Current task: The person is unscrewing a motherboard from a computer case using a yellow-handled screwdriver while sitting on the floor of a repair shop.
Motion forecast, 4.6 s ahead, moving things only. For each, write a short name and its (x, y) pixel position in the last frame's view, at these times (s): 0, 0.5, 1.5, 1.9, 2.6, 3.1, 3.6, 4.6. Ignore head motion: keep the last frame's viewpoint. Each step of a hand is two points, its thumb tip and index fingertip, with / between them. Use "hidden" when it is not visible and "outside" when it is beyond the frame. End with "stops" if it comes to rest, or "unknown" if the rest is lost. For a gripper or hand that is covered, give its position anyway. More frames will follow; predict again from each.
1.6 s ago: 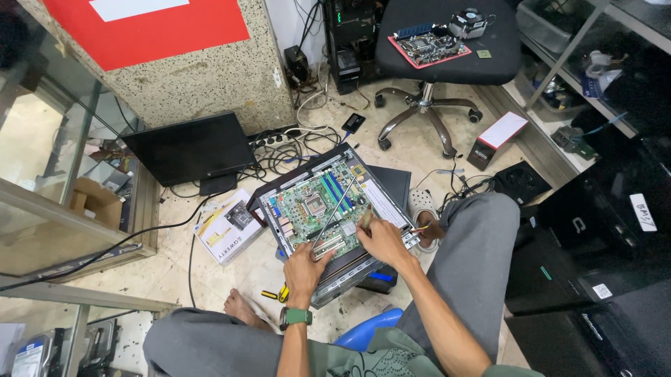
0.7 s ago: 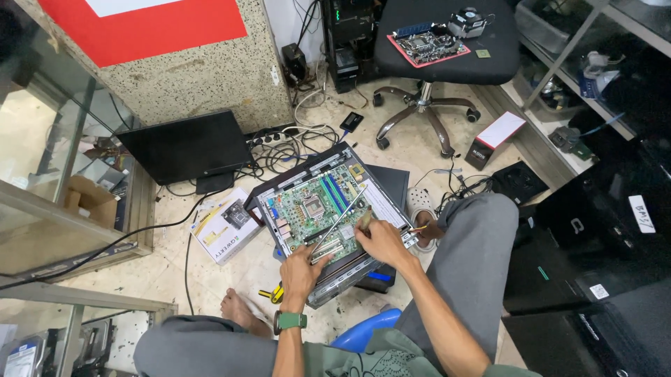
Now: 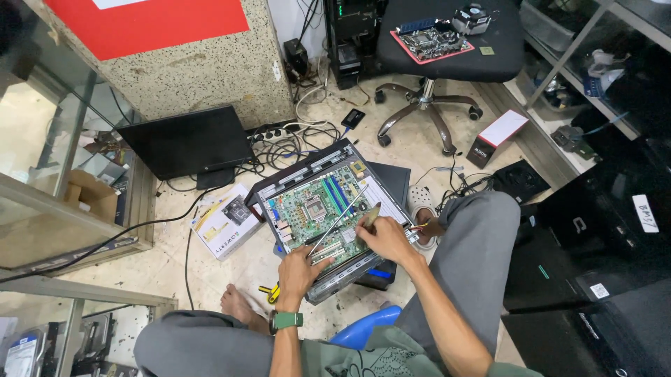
long-shaft screwdriver: (331, 227) (320, 231) (282, 217) (284, 217) stops
small wooden-handled brush: (370, 218) (394, 206) (380, 199) (381, 203) stops
left hand: (333, 263)/(321, 254) (321, 260)/(316, 259) (307, 251)/(287, 244) stops
right hand: (358, 230)/(362, 234) (384, 210)/(385, 208) (374, 205)/(373, 204) (375, 212)/(374, 209) (378, 215)/(385, 219) (377, 219)/(389, 227) (373, 216)/(393, 224) (375, 212)/(379, 214)

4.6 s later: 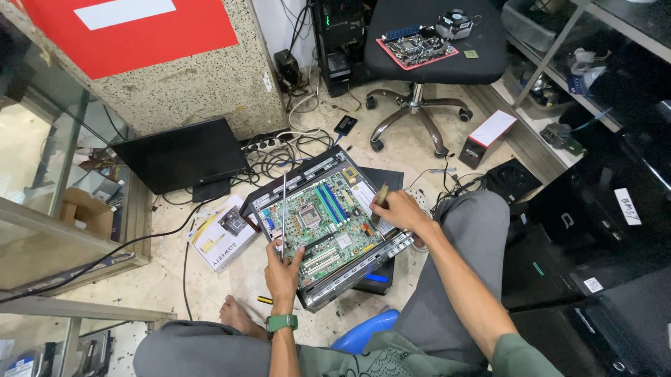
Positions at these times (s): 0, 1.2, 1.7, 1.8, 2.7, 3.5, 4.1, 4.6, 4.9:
small wooden-handled brush: (380, 200) (381, 199) (381, 199) (381, 199) (383, 194) (355, 197) stops
right hand: (371, 209)/(375, 211) (371, 209)/(374, 210) (371, 209)/(375, 210) (371, 209)/(375, 211) (372, 199)/(372, 192) (346, 200)/(350, 203) (346, 197)/(349, 198) stops

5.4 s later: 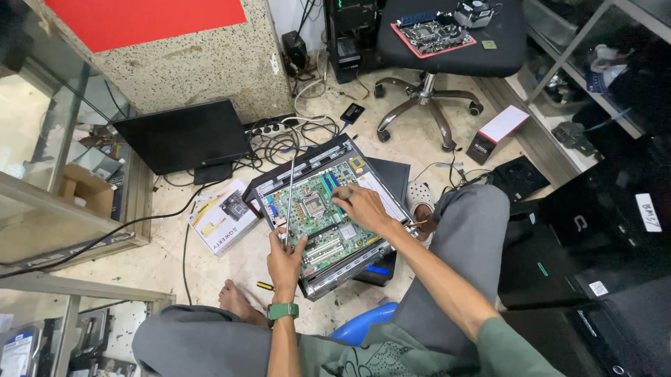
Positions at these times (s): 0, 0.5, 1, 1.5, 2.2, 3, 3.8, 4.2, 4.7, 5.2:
small wooden-handled brush: (343, 194) (343, 199) (340, 203) (339, 207) (339, 212) (340, 213) (338, 212) (340, 208) stops
right hand: (333, 199)/(337, 199) (333, 204)/(332, 200) (333, 210)/(335, 210) (333, 213)/(333, 212) (331, 214)/(329, 211) (333, 216)/(329, 211) (331, 219)/(332, 218) (332, 215)/(334, 215) stops

